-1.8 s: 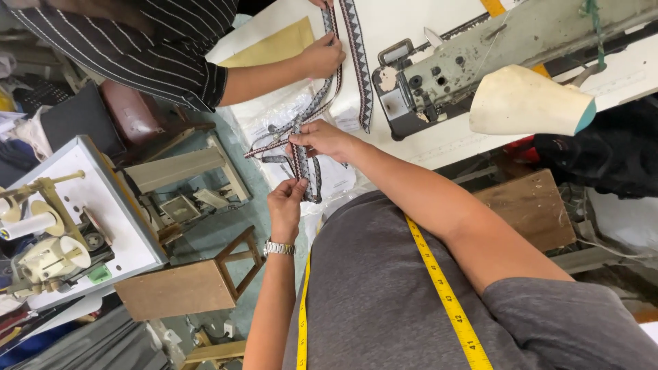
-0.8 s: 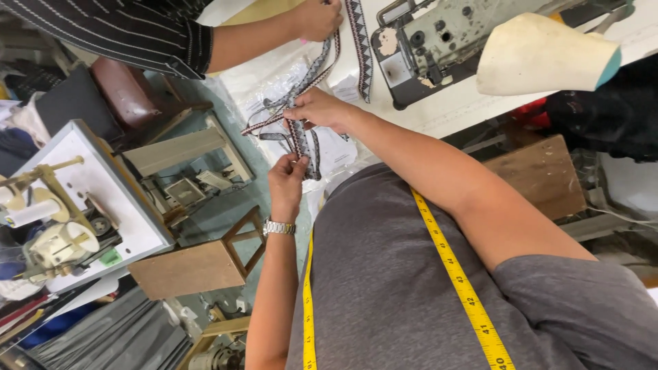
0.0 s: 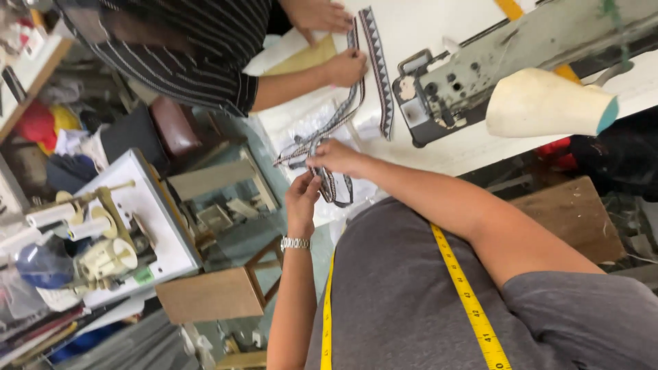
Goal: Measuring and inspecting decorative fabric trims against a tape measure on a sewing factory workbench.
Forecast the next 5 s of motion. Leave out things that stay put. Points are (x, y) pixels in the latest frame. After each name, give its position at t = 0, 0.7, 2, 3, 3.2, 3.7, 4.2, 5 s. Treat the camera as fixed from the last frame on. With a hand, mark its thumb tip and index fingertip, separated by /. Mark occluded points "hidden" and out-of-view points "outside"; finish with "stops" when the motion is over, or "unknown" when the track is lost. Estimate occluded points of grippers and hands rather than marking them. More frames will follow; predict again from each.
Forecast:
long patterned fabric trim: (320, 164) (326, 162) (327, 162) (327, 159) (326, 157) (319, 153) stops
left hand: (321, 178)/(317, 175) (326, 179)/(326, 179) (331, 186)/(331, 182) (331, 178)/(331, 175) (326, 176)/(327, 172) (320, 169)/(323, 171) (319, 165)/(322, 163) (327, 165)/(323, 164)
right hand: (308, 160)/(321, 165) (313, 160)/(326, 165) (317, 161)/(335, 163) (314, 154)/(324, 157) (316, 149)/(325, 155) (308, 142)/(327, 145) (319, 147)/(327, 152) (318, 151)/(328, 150)

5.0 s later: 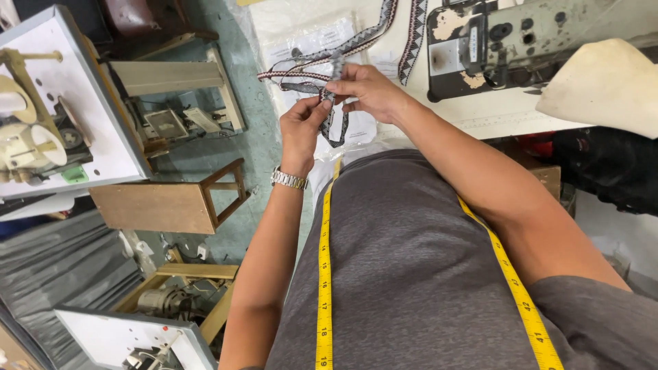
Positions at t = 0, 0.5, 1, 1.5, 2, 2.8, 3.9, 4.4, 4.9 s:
long patterned fabric trim: (329, 84) (328, 85) (335, 80) (335, 81) (335, 88) (344, 93) (344, 92) (338, 88) (336, 79)
left hand: (329, 103)/(324, 100) (326, 105)/(326, 105) (334, 104)/(330, 100) (332, 105)/(331, 104) (328, 119)/(327, 125) (345, 136)/(340, 141) (343, 138)/(341, 139) (334, 140)/(333, 141) (334, 141)/(327, 131)
right hand: (325, 85)/(336, 86) (321, 88)/(331, 93) (330, 80)/(337, 76) (332, 76)/(343, 79) (336, 77)/(349, 81) (340, 95)/(344, 93) (340, 92)/(349, 96) (340, 91)/(344, 96) (415, 128)/(413, 133)

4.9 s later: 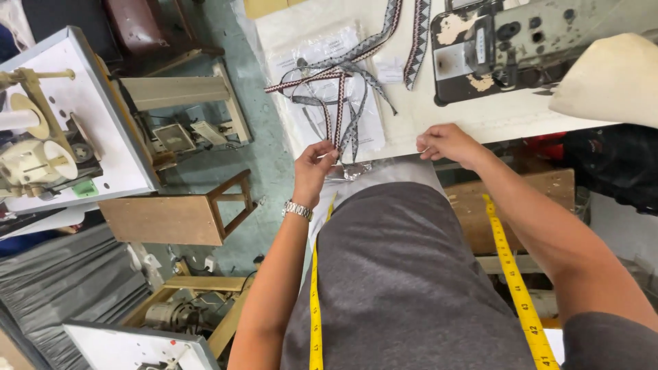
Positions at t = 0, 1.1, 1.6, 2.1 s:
long patterned fabric trim: (339, 90) (349, 90) (409, 71) (421, 93)
left hand: (339, 151)/(331, 142) (328, 163)/(336, 156) (303, 121)/(300, 105) (354, 114)/(350, 99)
right hand: (420, 136)/(418, 141) (355, 149)/(372, 139) (465, 86)/(474, 78) (433, 100)/(438, 97)

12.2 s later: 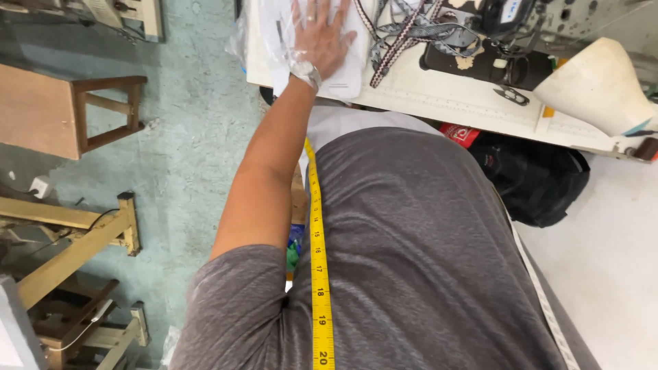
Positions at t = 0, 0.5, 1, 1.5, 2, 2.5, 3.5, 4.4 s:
small packet of pale buttons: hidden hidden hidden hidden (410, 45) (428, 3) outside outside

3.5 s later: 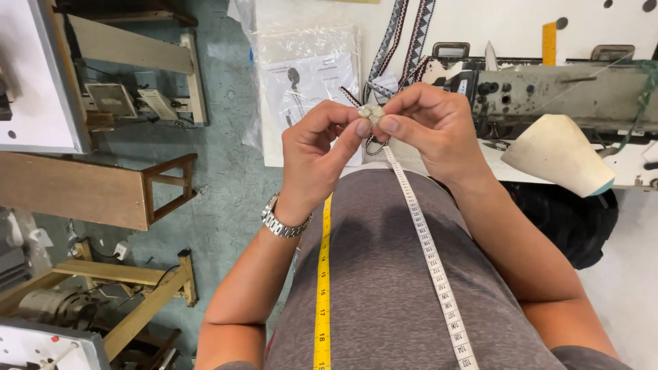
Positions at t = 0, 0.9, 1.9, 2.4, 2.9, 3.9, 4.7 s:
small packet of pale buttons: (371, 113) (378, 110) (377, 122) (321, 129) (332, 120) (362, 124) (348, 106)
left hand: (365, 123)/(364, 120) (379, 119)/(377, 116) (372, 133)/(364, 126) (317, 127)/(313, 130) (328, 122)/(320, 127) (356, 136)/(352, 133) (342, 123)/(340, 113)
right hand: (378, 122)/(381, 112) (384, 119)/(391, 119) (381, 126)/(388, 124) (351, 143)/(346, 137) (358, 128)/(353, 127) (380, 124)/(386, 128) (360, 106)/(368, 105)

